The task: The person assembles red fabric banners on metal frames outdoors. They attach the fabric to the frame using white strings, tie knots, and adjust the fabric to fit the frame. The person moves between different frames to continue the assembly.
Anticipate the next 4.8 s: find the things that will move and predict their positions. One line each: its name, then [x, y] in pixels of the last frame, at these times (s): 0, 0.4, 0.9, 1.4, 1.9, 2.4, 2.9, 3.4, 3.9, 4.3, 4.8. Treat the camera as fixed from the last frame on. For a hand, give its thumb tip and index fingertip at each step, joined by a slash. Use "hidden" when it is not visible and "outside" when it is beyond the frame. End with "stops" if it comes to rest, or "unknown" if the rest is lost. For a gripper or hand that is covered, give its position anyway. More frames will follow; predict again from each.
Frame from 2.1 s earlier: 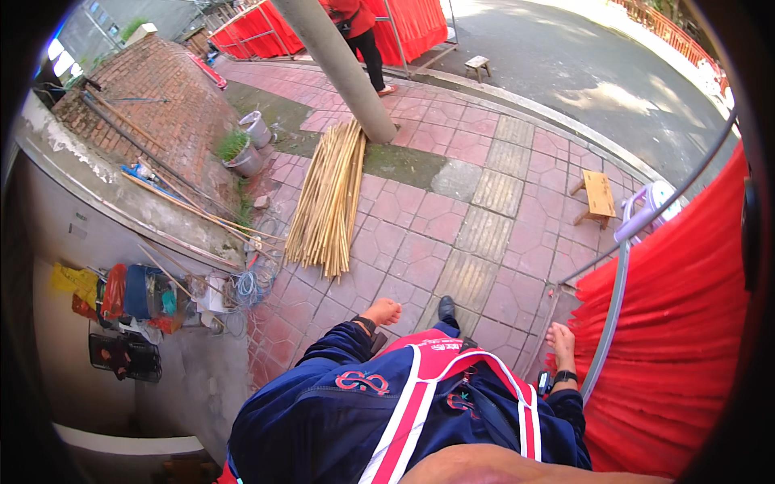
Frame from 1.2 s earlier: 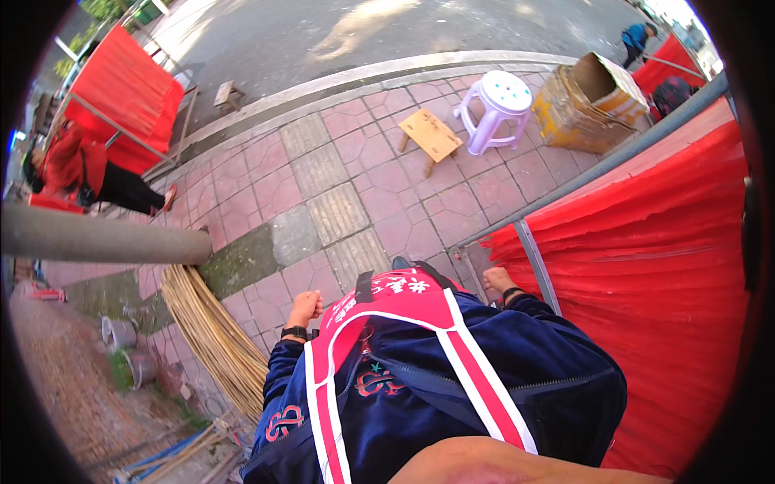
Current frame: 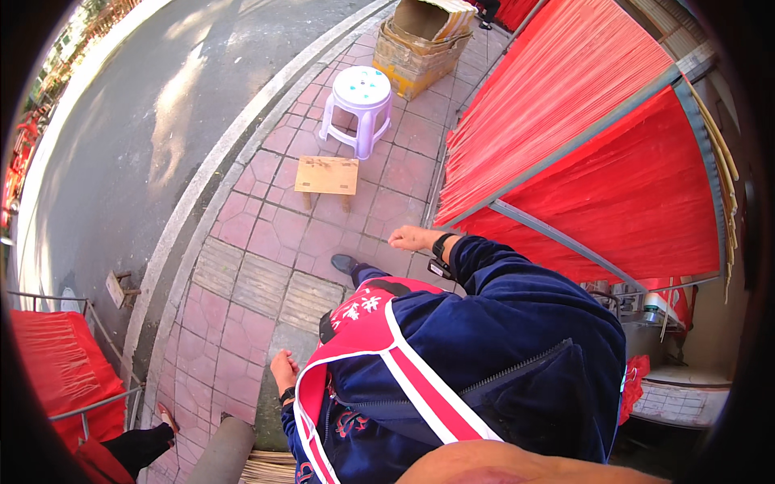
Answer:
left hand: [282, 349]/[289, 354] [280, 336]/[278, 340] [265, 266]/[269, 269] [254, 306]/[260, 308] [250, 272]/[254, 276] [247, 282]/[256, 284] [256, 309]/[270, 319] [284, 373]/[298, 370] [351, 405]/[357, 399] [342, 392]/[348, 386] [237, 356]/[244, 355]
right hand: [394, 245]/[393, 245] [384, 194]/[383, 194] [409, 174]/[411, 178] [372, 182]/[371, 183] [388, 177]/[388, 178] [378, 174]/[378, 178] [354, 167]/[354, 170] [338, 194]/[345, 194] [262, 251]/[269, 250] [238, 260]/[238, 260] [237, 179]/[242, 180]

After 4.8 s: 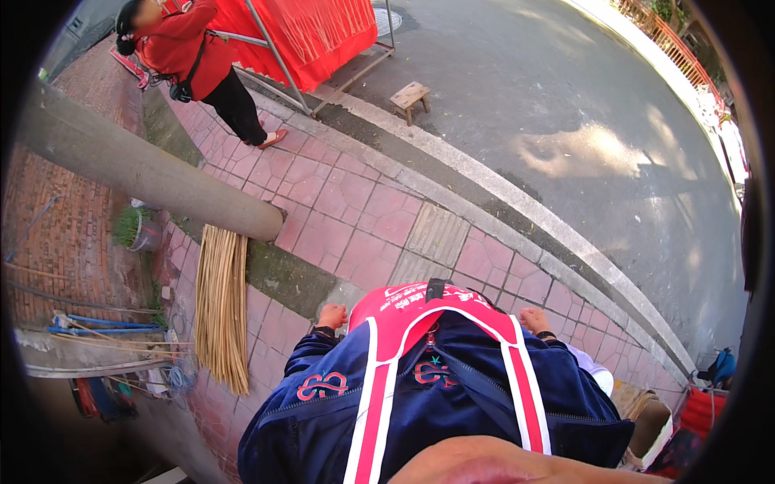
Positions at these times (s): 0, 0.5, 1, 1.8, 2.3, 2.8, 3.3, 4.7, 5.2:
left hand: [344, 305]/[345, 313] [389, 213]/[385, 221] [395, 125]/[394, 131] [436, 58]/[423, 56] [436, 18]/[433, 22] [436, 5]/[436, 9] outside/[424, 1] outside outside
right hand: [521, 311]/[520, 318] [529, 249]/[527, 249] [528, 200]/[525, 203] [534, 78]/[533, 80] [531, 70]/[530, 71] [522, 34]/[522, 36] outside outside outside

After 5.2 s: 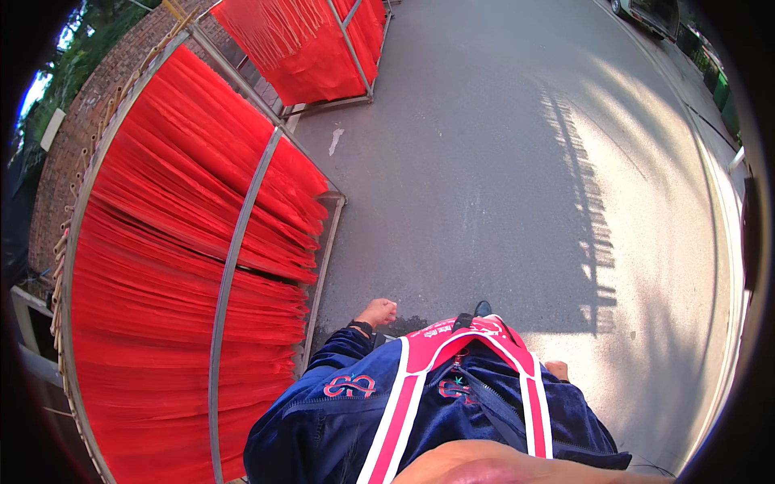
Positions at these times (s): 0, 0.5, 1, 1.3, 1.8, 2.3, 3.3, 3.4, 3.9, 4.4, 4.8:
left hand: [395, 304]/[396, 308] [382, 221]/[383, 228] [399, 100]/[401, 106] [407, 76]/[408, 83] [397, 49]/[398, 54] [393, 4]/[394, 8] outside outside outside outside outside
right hand: [546, 365]/[545, 367] [511, 163]/[510, 162] [539, 165]/[538, 164] [522, 92]/[522, 92] [494, 53]/[493, 55] [483, 33]/[485, 33] outside outside outside outside outside

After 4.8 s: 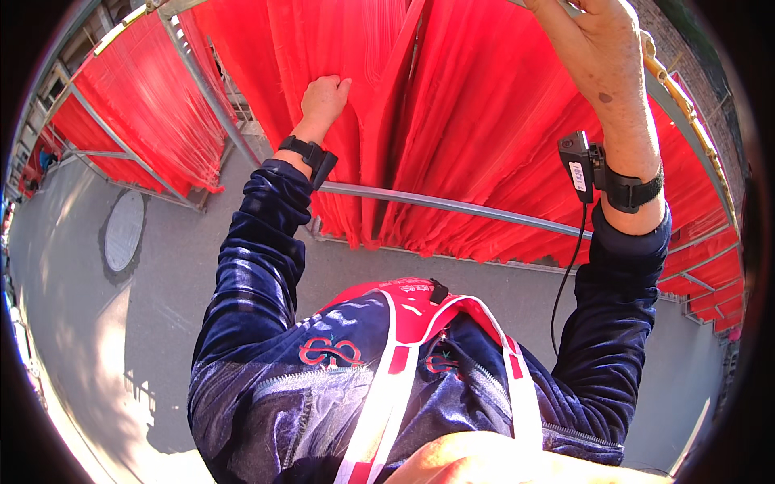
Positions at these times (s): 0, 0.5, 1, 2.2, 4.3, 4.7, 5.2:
hanging bunch of red strands: [369, 91] [374, 91] [389, 87] [393, 119] [387, 128] [381, 116] [344, 95]
left hand: [348, 81]/[338, 91] [357, 102]/[350, 105] [379, 111]/[371, 117] [379, 140]/[370, 144] [327, 133]/[328, 136] [326, 137]/[326, 139] [337, 147]/[336, 145]
right hand: outside outside outside [386, 137]/[403, 136] [442, 128]/[441, 137] [430, 133]/[431, 139] [466, 170]/[464, 163]

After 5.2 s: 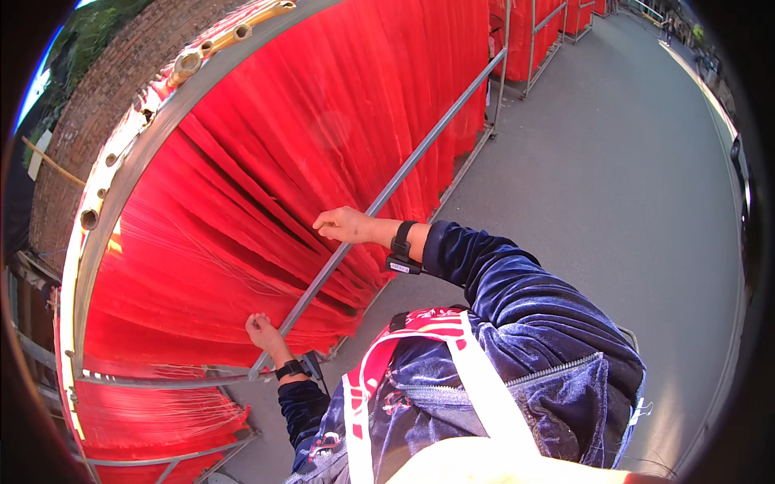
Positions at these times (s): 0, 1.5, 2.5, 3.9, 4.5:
left hand: [256, 315]/[255, 313] [443, 46]/[447, 41] [595, 94]/[593, 99] [611, 44]/[610, 46] [600, 11]/[599, 11]
right hand: [322, 232]/[316, 228] [510, 73]/[504, 74] [613, 119]/[610, 121] [633, 66]/[632, 68] [625, 48]/[624, 49]

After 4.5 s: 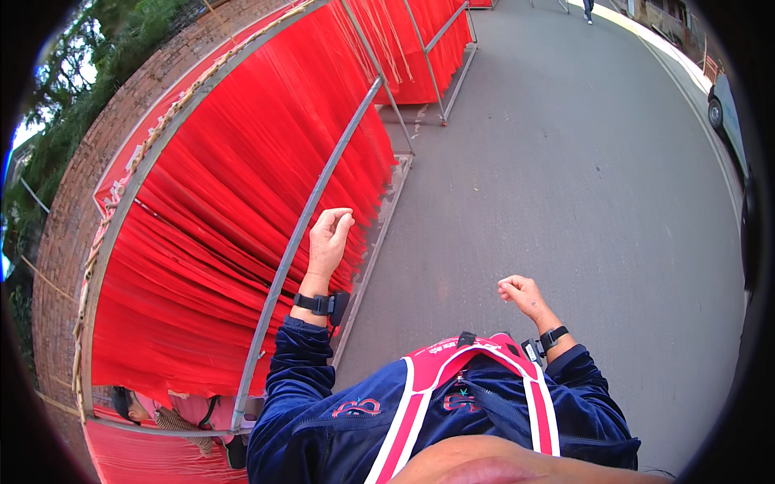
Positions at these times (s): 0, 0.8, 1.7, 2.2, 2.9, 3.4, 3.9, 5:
bamboo pole draped with red strands: hidden hidden [297, 11] [289, 14] [278, 21] [280, 20] [276, 22] [282, 18]
left hand: [348, 217]/[350, 212] [333, 69]/[327, 64] [302, 16]/[294, 6] [292, 15]/[283, 16] [282, 21]/[274, 23] [284, 20]/[276, 23] [279, 22]/[271, 25] [283, 22]/[276, 21]
right hand: [503, 283]/[499, 284] [442, 93]/[439, 97] [378, 0]/outside outside outside outside outside outside

